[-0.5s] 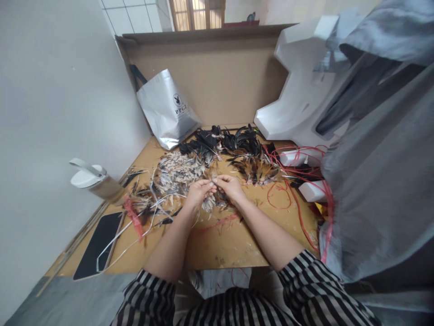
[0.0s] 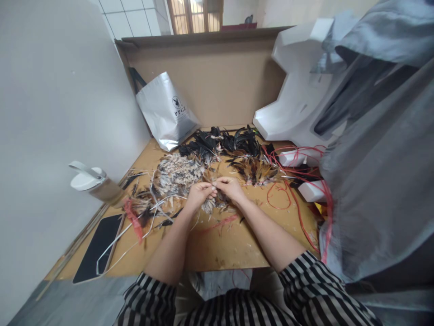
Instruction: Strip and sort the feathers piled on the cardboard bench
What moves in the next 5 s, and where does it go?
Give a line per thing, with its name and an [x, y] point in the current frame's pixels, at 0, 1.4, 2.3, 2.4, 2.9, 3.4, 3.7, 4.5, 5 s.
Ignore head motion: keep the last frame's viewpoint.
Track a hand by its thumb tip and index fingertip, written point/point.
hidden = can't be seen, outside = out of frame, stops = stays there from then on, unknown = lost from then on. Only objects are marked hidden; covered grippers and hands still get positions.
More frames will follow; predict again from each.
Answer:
left hand: [217, 189]/[216, 189] [209, 182]/[210, 183] [212, 183]/[214, 185] [213, 184]/[215, 185] [215, 186]/[217, 186] [217, 188]/[217, 188] [214, 185]/[214, 186] [209, 180]/[210, 181] [213, 187]/[213, 188]
right hand: [213, 184]/[214, 185] [222, 182]/[221, 184] [225, 181]/[226, 182] [225, 176]/[226, 179] [216, 180]/[217, 182] [220, 176]/[219, 181] [220, 183]/[217, 182] [216, 186]/[214, 187] [218, 189]/[217, 190]

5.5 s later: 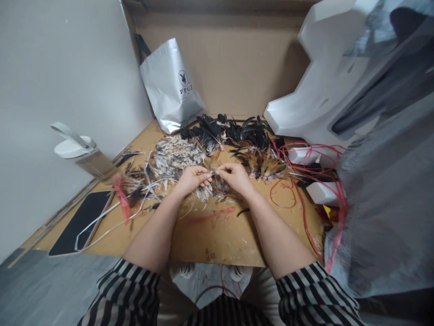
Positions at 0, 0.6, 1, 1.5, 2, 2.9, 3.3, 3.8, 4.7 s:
bunch of brown feathers: [212, 165] [200, 160] [211, 166] [204, 162] [204, 158] [199, 157] [209, 164] [211, 166] [203, 161]
left hand: [213, 175]/[212, 178] [205, 166]/[204, 168] [216, 174]/[216, 176] [208, 168]/[208, 169] [208, 166]/[209, 169] [204, 165]/[203, 167] [212, 170]/[212, 172] [216, 174]/[216, 177] [207, 167]/[207, 169]
right hand: [217, 171]/[217, 174] [226, 160]/[226, 163] [216, 167]/[217, 171] [225, 160]/[218, 164] [218, 171]/[212, 169] [219, 164]/[219, 165] [217, 165]/[220, 171] [214, 170]/[218, 174] [223, 179]/[224, 181]

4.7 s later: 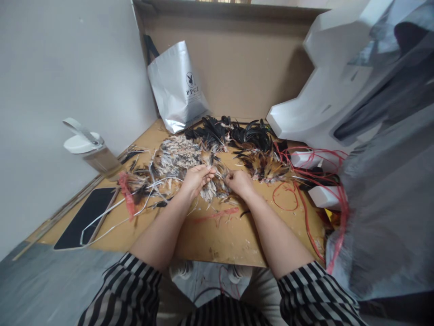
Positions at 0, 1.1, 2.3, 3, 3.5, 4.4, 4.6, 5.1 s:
bunch of brown feathers: [208, 161] [213, 165] [216, 166] [217, 165] [218, 167] [205, 154] [205, 155] [214, 162]
left hand: [212, 167]/[212, 169] [216, 170]/[216, 172] [219, 173]/[219, 174] [217, 171]/[218, 171] [219, 173]/[219, 173] [207, 162]/[207, 161] [209, 164]/[209, 163] [215, 169]/[217, 169]
right hand: [227, 179]/[228, 181] [227, 173]/[228, 174] [221, 174]/[226, 176] [227, 171]/[228, 172] [222, 170]/[224, 175] [230, 173]/[228, 172] [227, 169]/[225, 163] [222, 167]/[221, 167]

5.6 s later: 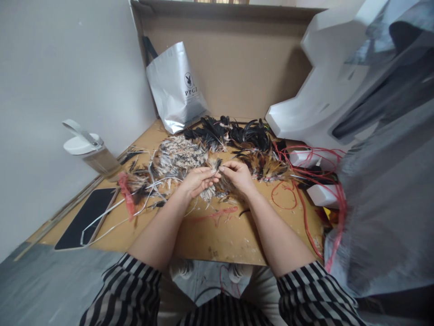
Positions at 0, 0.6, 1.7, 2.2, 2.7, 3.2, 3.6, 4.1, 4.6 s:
bunch of brown feathers: [215, 165] [205, 157] [209, 160] [205, 157] [212, 160] [215, 163] stops
left hand: [216, 173]/[218, 173] [209, 166]/[209, 166] [210, 166]/[210, 166] [209, 165]/[207, 165] [213, 167]/[213, 167] [218, 170]/[217, 172] stops

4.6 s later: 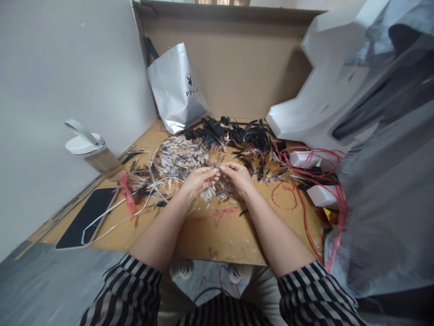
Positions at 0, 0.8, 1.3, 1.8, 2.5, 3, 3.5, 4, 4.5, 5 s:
bunch of brown feathers: [216, 162] [215, 163] [207, 157] [208, 158] [214, 160] [217, 163] [217, 163] [209, 159] [210, 159] [218, 164]
left hand: [217, 171]/[218, 172] [216, 171]/[218, 170] [209, 165]/[211, 163] [210, 166]/[211, 165] [214, 169]/[216, 168] [216, 172]/[218, 172] [218, 172]/[219, 173] [213, 167]/[213, 168] [213, 168]/[212, 169] [219, 173]/[220, 173]
right hand: [221, 167]/[220, 168] [216, 173]/[217, 171] [232, 169]/[232, 171] [231, 170]/[230, 172] [222, 167]/[224, 169] [223, 166]/[225, 167] [220, 167]/[221, 169] [221, 176]/[225, 181] [219, 177]/[222, 179] [224, 164]/[227, 167]

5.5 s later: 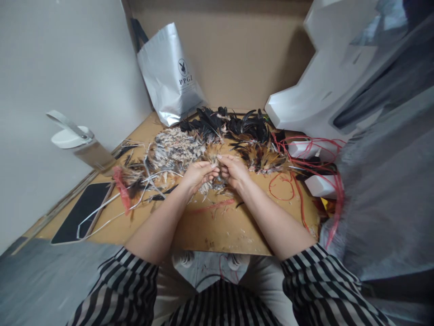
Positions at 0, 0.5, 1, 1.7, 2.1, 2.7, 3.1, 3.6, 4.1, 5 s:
bunch of brown feathers: [213, 156] [211, 154] [214, 157] [208, 156] [211, 156] [210, 155] [204, 152] [206, 153] [212, 155] [198, 149]
left hand: [217, 166]/[217, 167] [215, 165]/[215, 166] [218, 167]/[219, 169] [213, 163]/[213, 165] [215, 164]/[215, 167] [214, 164]/[215, 166] [209, 160]/[210, 161] [211, 161]/[211, 163] [214, 163]/[216, 163] [204, 158]/[204, 157]
right hand: [217, 156]/[222, 160] [217, 156]/[226, 163] [217, 156]/[222, 162] [227, 164]/[229, 165] [221, 158]/[220, 167] [219, 162]/[220, 163] [226, 165]/[231, 170] [227, 175]/[229, 175] [219, 157]/[216, 160] [223, 164]/[223, 167]

